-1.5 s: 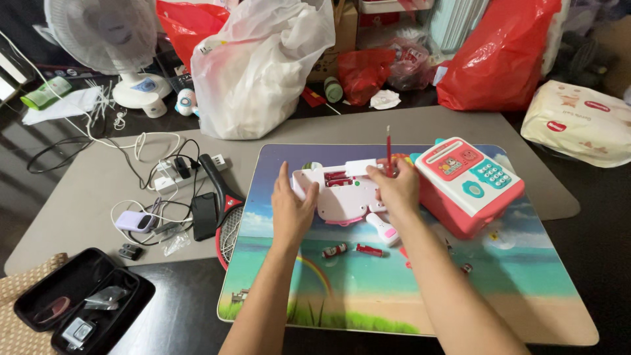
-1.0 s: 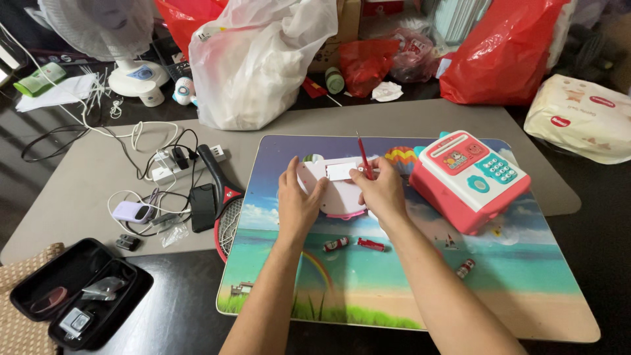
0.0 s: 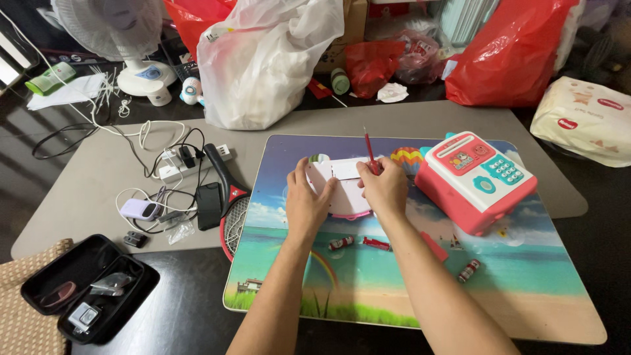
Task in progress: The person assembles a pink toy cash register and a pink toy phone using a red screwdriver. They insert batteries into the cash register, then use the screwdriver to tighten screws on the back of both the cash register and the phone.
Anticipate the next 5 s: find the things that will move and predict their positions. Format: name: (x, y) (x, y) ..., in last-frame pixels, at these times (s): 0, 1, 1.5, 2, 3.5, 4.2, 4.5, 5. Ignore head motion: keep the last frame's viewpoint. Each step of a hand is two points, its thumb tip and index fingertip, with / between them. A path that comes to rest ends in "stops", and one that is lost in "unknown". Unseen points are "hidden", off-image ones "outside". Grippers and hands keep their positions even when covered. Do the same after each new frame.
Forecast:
pink toy cash register: (342, 188) (344, 190) (347, 188) (319, 176) (325, 208) (336, 215) (339, 217) (305, 173)
red screwdriver: (371, 155) (369, 164) (383, 159) (385, 148) (428, 214) (418, 186) (417, 183) (401, 184)
white battery cover: (346, 170) (344, 172) (345, 169) (313, 157) (320, 189) (326, 195) (328, 196) (288, 164)
left hand: (335, 180)/(304, 157) (336, 183)/(306, 159) (337, 180)/(298, 156) (302, 171)/(269, 162) (306, 201)/(278, 192) (325, 210)/(298, 189) (328, 205)/(307, 192) (274, 167)/(273, 173)
right hand: (358, 163)/(364, 172) (359, 172)/(374, 164) (378, 175)/(385, 164) (369, 162)/(364, 152) (447, 238)/(446, 228) (423, 207)/(429, 188) (420, 201)/(423, 184) (399, 203)/(403, 199)

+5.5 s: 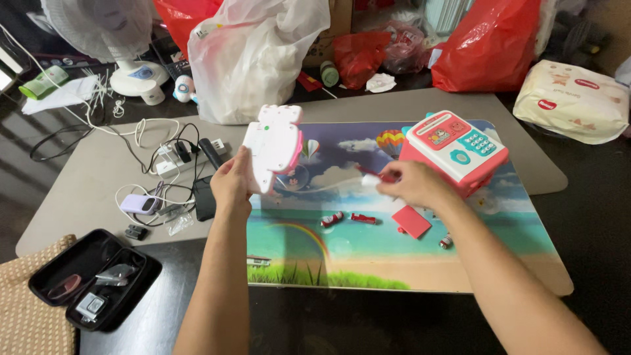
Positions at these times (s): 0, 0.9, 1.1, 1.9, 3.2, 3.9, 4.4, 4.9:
pink toy cash register: (272, 148) (324, 178) (331, 184) (340, 189) (292, 166) (307, 173) (283, 140) (326, 133)
red screwdriver: (380, 176) (393, 154) (385, 154) (410, 139) (508, 118) (425, 196) (413, 207) (416, 174)
white battery cover: (254, 141) (314, 159) (323, 164) (329, 170) (274, 156) (291, 161) (264, 132) (306, 120)
white corded toy scanner: (373, 181) (389, 196) stops
left hand: (243, 150)/(246, 156) (297, 164)/(294, 162) (306, 167)/(304, 164) (327, 173)/(311, 154) (270, 156)/(263, 164) (287, 160)/(277, 167) (254, 135)/(257, 145) (298, 121)/(296, 126)
right hand: (379, 189)/(385, 180) (397, 171)/(398, 157) (387, 170)/(390, 154) (402, 147)/(415, 131) (519, 85)/(514, 97) (428, 213)/(424, 202) (418, 229)/(410, 210) (389, 152)/(386, 151)

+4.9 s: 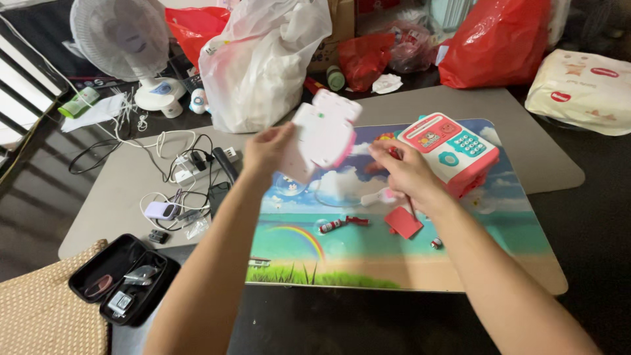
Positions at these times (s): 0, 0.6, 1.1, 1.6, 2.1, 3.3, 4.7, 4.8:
pink toy cash register: (319, 136) (356, 165) (349, 173) (338, 181) (336, 181) (336, 181) (276, 164) (277, 166)
red screwdriver: (400, 173) (401, 190) (392, 193) (378, 180) (379, 218) (425, 177) (372, 177) (370, 181)
white battery cover: (301, 124) (345, 150) (339, 160) (331, 167) (328, 166) (328, 166) (261, 157) (263, 158)
white corded toy scanner: (380, 197) (380, 197) (380, 197) (380, 197) (380, 197) (380, 197) (355, 174) (352, 178)
left hand: (289, 126)/(290, 131) (238, 193)/(236, 182) (284, 190)/(270, 175) (287, 201)/(277, 185) (292, 240)/(275, 212) (317, 213)/(286, 186) (258, 181)/(245, 187) (261, 183)/(247, 188)
right hand: (373, 152)/(373, 151) (378, 166)/(386, 171) (368, 173)/(383, 168) (366, 181)/(381, 156) (348, 225)/(332, 212) (406, 168)/(399, 154) (353, 183)/(364, 164) (352, 188)/(364, 169)

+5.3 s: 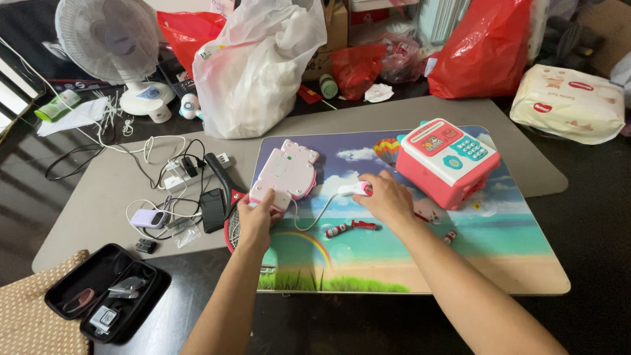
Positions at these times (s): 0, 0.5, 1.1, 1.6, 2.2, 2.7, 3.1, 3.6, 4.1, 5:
pink toy cash register: (284, 176) (258, 134) (303, 208) (302, 206) (303, 205) (299, 185) stops
red screwdriver: (392, 200) (387, 180) (398, 163) (400, 171) (369, 164) (325, 160) (351, 172) (366, 203) (425, 298) outside
white battery cover: (270, 166) (255, 147) hidden hidden hidden hidden hidden hidden hidden hidden
white corded toy scanner: (355, 188) (363, 172) (382, 149) (380, 143) (348, 151) (312, 160) (316, 163) stops
left hand: (271, 192)/(260, 192) (257, 186)/(242, 170) (276, 214)/(269, 198) (257, 207)/(269, 182) (291, 199)/(260, 191) (286, 173)/(280, 158) (287, 173)/(284, 158) (338, 250)/(337, 226) (337, 224)/(337, 213) (356, 224)/(353, 221)
right hand: (354, 200)/(364, 179) (369, 175)/(368, 160) (377, 157)/(396, 133) (374, 153)/(387, 133) (350, 163)/(352, 135) (312, 168)/(315, 152) (317, 169)/(321, 161) (356, 205)/(355, 201) (379, 307)/(380, 300) outside

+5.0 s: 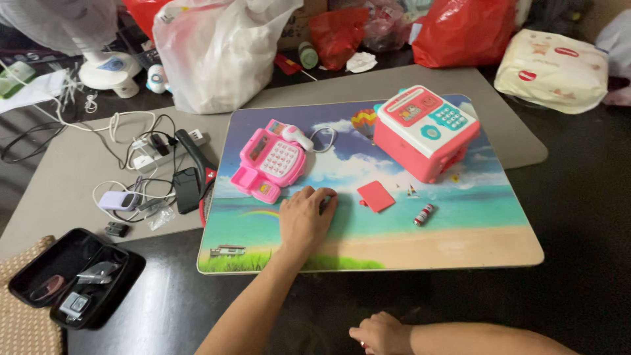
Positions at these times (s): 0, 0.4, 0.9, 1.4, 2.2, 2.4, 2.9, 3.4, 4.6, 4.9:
pink toy cash register: (270, 162) (270, 162) (270, 162) (270, 162) (277, 161) (278, 163) (259, 170) (262, 182) (280, 182) (281, 183)
red screwdriver: (367, 343) (358, 309) (411, 177) (410, 183) (379, 195) (379, 194) (379, 194) (379, 192) (332, 198) (331, 199)
white battery cover: hidden hidden hidden hidden hidden hidden hidden (279, 186) (297, 186) (297, 184)
white corded toy scanner: (297, 136) (297, 136) (297, 136) (297, 136) (294, 138) (295, 140) (238, 139) hidden (240, 150) (240, 150)
red and silver battery: (325, 201) (322, 199) (332, 181) (337, 179) (332, 191) stops
left hand: (334, 200)/(332, 197) (329, 198)/(326, 197) (333, 184)/(332, 173) (342, 179)/(331, 163) (293, 190)/(260, 159) (291, 193)/(262, 160) (241, 176)/(256, 179) (221, 189)/(261, 192) (271, 207)/(261, 190) (273, 208)/(263, 188)
right hand: (366, 351)/(361, 340) (337, 325)/(333, 316) (379, 169)/(375, 167) (378, 176)/(377, 166) (339, 203)/(337, 199) (341, 201)/(339, 197) (343, 202)/(344, 193) (341, 199)/(344, 192) (291, 207)/(293, 199) (292, 206)/(293, 200)

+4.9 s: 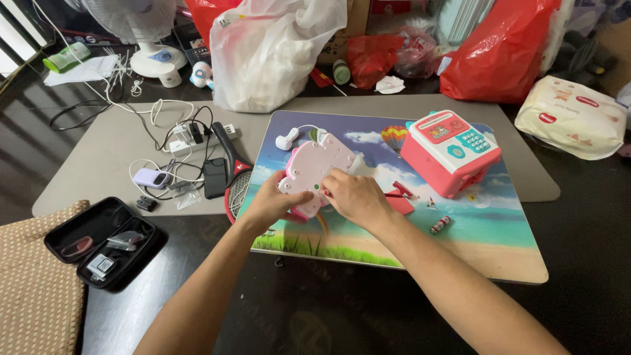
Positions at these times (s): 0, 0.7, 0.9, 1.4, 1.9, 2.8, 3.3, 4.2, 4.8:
red screwdriver: (363, 194) (360, 196) (361, 196) (360, 195) (363, 196) (387, 154) (367, 162) (366, 165) (368, 156)
white battery cover: (332, 177) (333, 171) (331, 168) (331, 168) (332, 166) (331, 168) (329, 165) (332, 165) (335, 168)
left hand: (310, 194)/(300, 177) (307, 190)/(300, 177) (307, 189)/(300, 177) (310, 189)/(302, 177) (311, 189)/(302, 176) (311, 185)/(303, 176) (322, 186)/(282, 156) (312, 185)/(309, 175) (324, 185)/(319, 182)
right hand: (326, 196)/(328, 190) (322, 195)/(324, 188) (321, 190)/(323, 186) (322, 192)/(324, 184) (323, 188)/(325, 183) (372, 146)/(376, 144) (361, 156)/(371, 154) (361, 158)/(370, 156) (387, 151)/(378, 157)

